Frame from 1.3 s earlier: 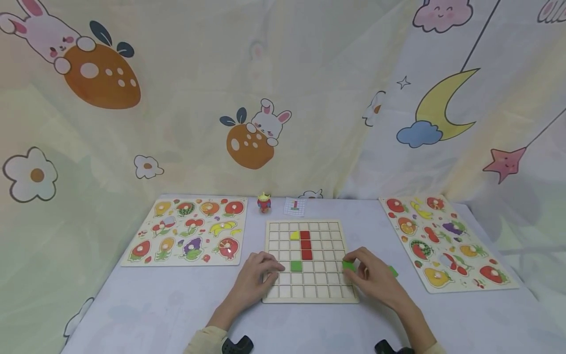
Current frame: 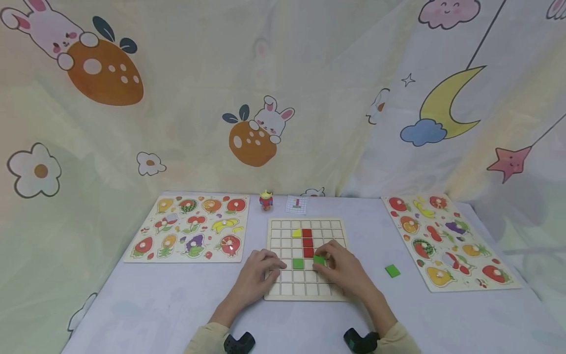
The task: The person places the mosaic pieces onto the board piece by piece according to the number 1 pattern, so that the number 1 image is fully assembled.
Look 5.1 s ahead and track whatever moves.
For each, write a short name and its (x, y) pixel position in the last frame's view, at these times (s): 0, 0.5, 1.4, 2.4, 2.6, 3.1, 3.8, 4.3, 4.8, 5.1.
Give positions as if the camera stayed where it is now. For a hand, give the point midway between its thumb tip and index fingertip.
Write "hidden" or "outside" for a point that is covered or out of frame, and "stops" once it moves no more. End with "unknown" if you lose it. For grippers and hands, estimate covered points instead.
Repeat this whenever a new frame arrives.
green square mosaic tile: (392, 270) (392, 270) (392, 270) (393, 271) (393, 272) (392, 271) (383, 270) (370, 265) (360, 264) (351, 263)
right hand: (316, 264) (308, 265) (319, 260) (385, 270) (389, 275) (390, 276) (381, 272) (370, 266) (361, 265) (352, 265)

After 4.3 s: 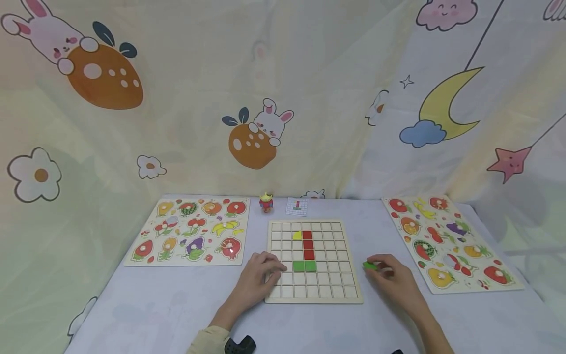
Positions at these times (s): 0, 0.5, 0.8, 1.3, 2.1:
green square mosaic tile: (371, 266) (361, 266) (351, 265) (339, 264) (323, 264)
right hand: (371, 268) (362, 266) (352, 267) (340, 267) (325, 266)

